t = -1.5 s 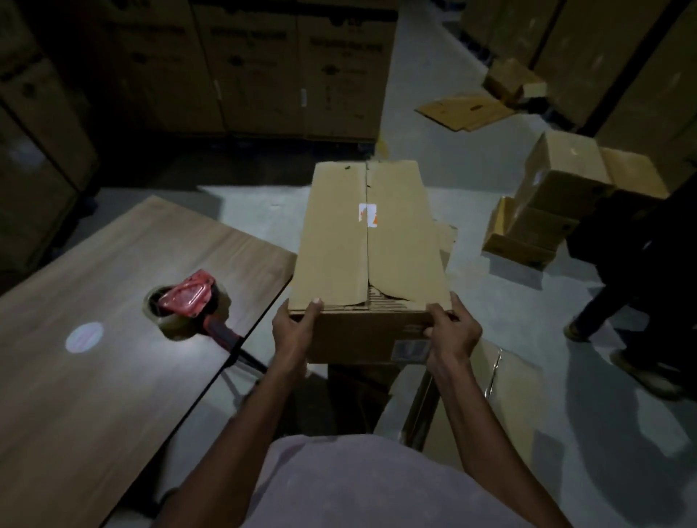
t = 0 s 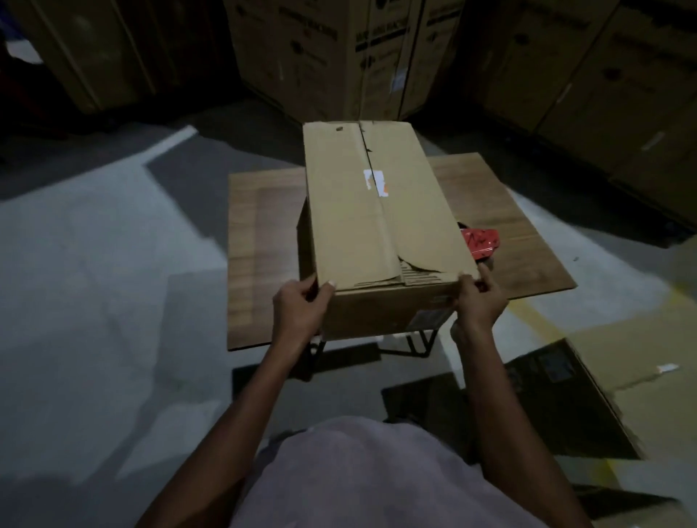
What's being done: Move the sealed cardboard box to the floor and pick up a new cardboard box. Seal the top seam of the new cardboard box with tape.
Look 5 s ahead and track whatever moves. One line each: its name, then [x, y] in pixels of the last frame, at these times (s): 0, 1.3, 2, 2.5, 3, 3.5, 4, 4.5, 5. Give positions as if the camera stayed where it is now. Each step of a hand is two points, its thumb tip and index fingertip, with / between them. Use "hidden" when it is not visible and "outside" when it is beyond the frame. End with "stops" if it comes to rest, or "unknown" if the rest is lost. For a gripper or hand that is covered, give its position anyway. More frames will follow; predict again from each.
brown cardboard box with torn white label: [381, 226] [394, 208] [412, 212] stops
red tape dispenser with clear tape roll: [479, 243] [486, 229] [536, 159] [494, 144] [436, 122] [417, 115] [405, 122] [406, 124] [397, 110]
left hand: [331, 279]/[327, 278] [481, 249]/[457, 221] [503, 240]/[490, 220] [422, 162]/[434, 169] [372, 101]/[388, 146] [369, 121]/[371, 128] [360, 124]/[364, 127] [360, 102]/[356, 107] [359, 97]/[354, 101]
right hand: [460, 274]/[475, 268] [489, 245]/[483, 258] [541, 203]/[544, 198] [476, 186]/[477, 193] [421, 158]/[423, 171] [400, 151]/[403, 158] [396, 145]/[400, 163] [400, 154]/[404, 166] [397, 138]/[403, 154]

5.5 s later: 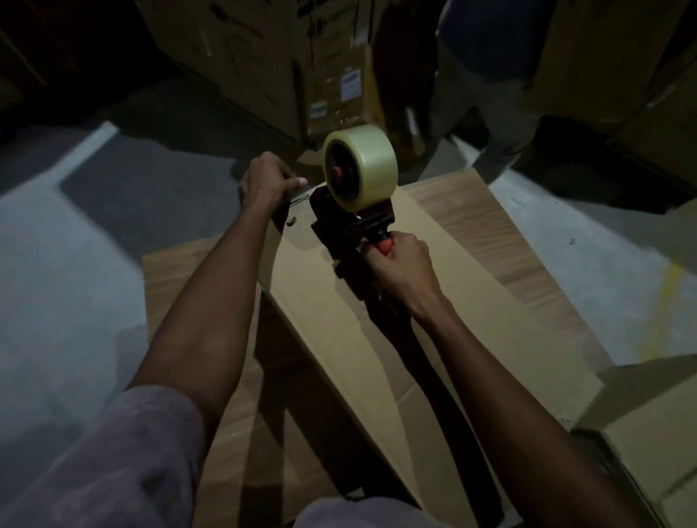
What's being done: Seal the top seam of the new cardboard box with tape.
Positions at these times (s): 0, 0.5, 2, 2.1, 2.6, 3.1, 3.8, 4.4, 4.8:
brown cardboard box with torn white label: [419, 346] [423, 348] [404, 349] [404, 348] [403, 350] [400, 351] [423, 363] [423, 361] [418, 354]
red tape dispenser with clear tape roll: [357, 194] [359, 196] [383, 219] [383, 219] [379, 225] [408, 259] [418, 261] [441, 287] [452, 291]
left hand: [306, 181]/[296, 184] [284, 194]/[277, 197] [320, 202]/[319, 198] [322, 201]/[320, 199] [322, 203]/[318, 201] [326, 207]/[316, 200] [348, 227]/[336, 228] [347, 227]/[333, 223] [360, 246]/[354, 237]
right hand: [365, 241]/[378, 262] [366, 244]/[378, 265] [392, 273]/[408, 293] [391, 273]/[408, 293] [396, 284]/[409, 304] [413, 311]/[439, 337] [423, 314]/[447, 339] [452, 345]/[478, 366] [454, 348]/[468, 368]

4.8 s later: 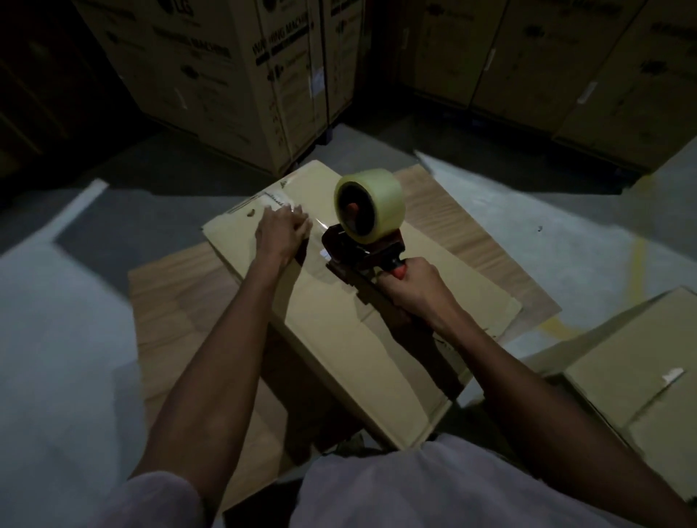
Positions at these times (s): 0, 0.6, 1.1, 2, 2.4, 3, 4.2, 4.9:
brown cardboard box with torn white label: [359, 296] [361, 298] [362, 299] [362, 297] [356, 299] [358, 306] [351, 290] [342, 271]
red tape dispenser with clear tape roll: [368, 229] [366, 239] [388, 251] [406, 262] [397, 267] [408, 272] [415, 270] [410, 264]
left hand: [306, 220]/[303, 217] [315, 219]/[303, 216] [316, 224]/[303, 213] [330, 231]/[312, 231] [344, 245]/[332, 236] [354, 245]/[340, 249] [359, 248]/[346, 242] [349, 230]/[337, 225]
right hand: [375, 273]/[394, 294] [389, 289]/[404, 301] [404, 301]/[421, 316] [422, 318]/[435, 332] [418, 322]/[431, 330] [433, 331]/[449, 342] [435, 322]/[445, 335] [429, 315]/[444, 321]

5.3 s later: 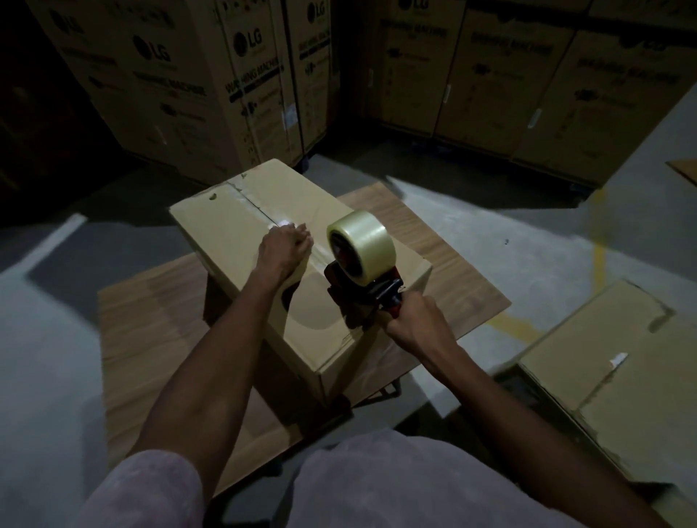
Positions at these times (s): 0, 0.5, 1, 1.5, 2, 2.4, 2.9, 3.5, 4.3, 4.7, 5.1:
brown cardboard box with torn white label: [298, 274] [296, 269] [296, 269] [298, 268] [300, 271] [307, 275] [312, 274] [313, 276] [300, 275] [305, 279] [318, 285]
red tape dispenser with clear tape roll: [364, 267] [362, 267] [380, 279] [381, 280] [377, 277] [395, 295] [402, 302] [407, 307] [418, 329] [416, 327] [428, 348]
left hand: [309, 237]/[304, 232] [317, 248]/[304, 240] [320, 245]/[313, 242] [335, 265]/[327, 263] [334, 262]/[332, 262] [339, 264]/[333, 260] [348, 278]/[340, 276] [352, 280]/[344, 277] [376, 295]/[365, 285] stops
right hand: [380, 317]/[391, 316] [379, 314]/[393, 316] [402, 334]/[414, 338] [400, 336]/[407, 337] [402, 332]/[412, 334] [417, 354]/[427, 348] [418, 358]/[429, 356] [432, 366]/[442, 362] [425, 391]/[428, 385] [430, 381]/[439, 382] [451, 408]/[457, 400]

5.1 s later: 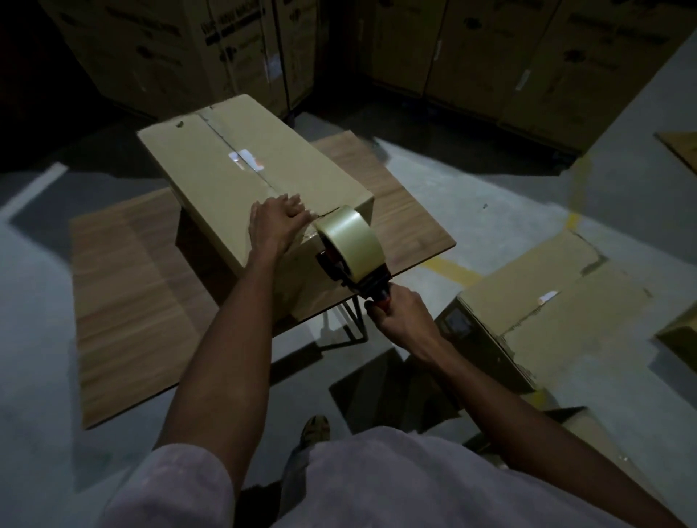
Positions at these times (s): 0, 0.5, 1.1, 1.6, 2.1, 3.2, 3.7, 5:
brown cardboard box with torn white label: [259, 200] [260, 199] [261, 200] [259, 198] [261, 198] [256, 195] [254, 197] [218, 208]
red tape dispenser with clear tape roll: [353, 257] [354, 256] [363, 247] [368, 250] [344, 259] [337, 253] [372, 297] [391, 211]
left hand: [312, 212]/[303, 207] [315, 213]/[303, 208] [314, 213]/[304, 207] [314, 213]/[304, 207] [315, 211]/[302, 210] [307, 207]/[299, 208] [309, 206]/[302, 206] [340, 219]/[301, 203]
right hand: [368, 307]/[374, 302] [374, 309]/[378, 308] [380, 304]/[385, 306] [391, 306]/[394, 308] [367, 306]/[371, 303] [368, 300]/[368, 291] [381, 343]/[386, 345] [386, 238]/[388, 246]

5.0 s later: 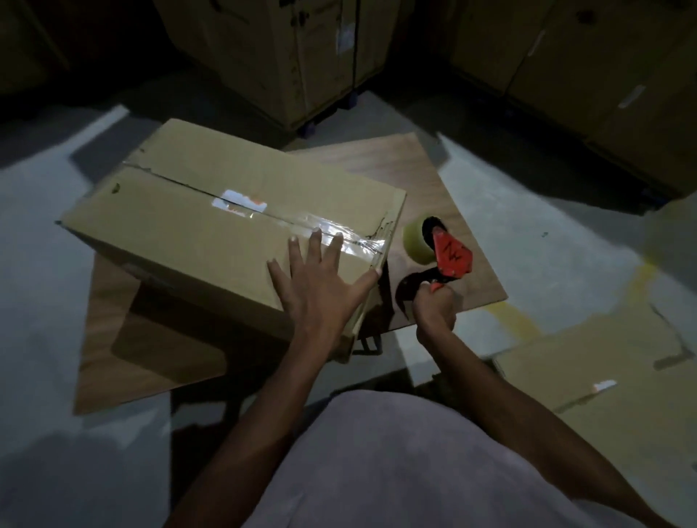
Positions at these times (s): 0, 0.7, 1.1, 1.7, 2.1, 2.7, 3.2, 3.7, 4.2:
brown cardboard box with torn white label: [240, 229] [265, 238] [265, 232] [251, 229] [245, 231] [233, 238] [238, 237] [236, 235] [242, 240]
red tape dispenser with clear tape roll: [440, 250] [424, 243] [426, 241] [435, 237] stops
left hand: [378, 266]/[337, 232] [403, 232]/[350, 217] [375, 229]/[352, 213] [367, 240]/[347, 225] [358, 251]/[347, 225] [343, 229]/[339, 205] [339, 218]/[336, 194] [332, 216]/[322, 189] [303, 219]/[303, 196]
right hand: [427, 282]/[427, 289] [421, 286]/[433, 278] [422, 270]/[436, 263] [403, 216]/[381, 226] [417, 198]/[381, 223] [387, 210]/[385, 225] [383, 188]/[392, 209] [374, 205]/[390, 181] [353, 210]/[360, 186]

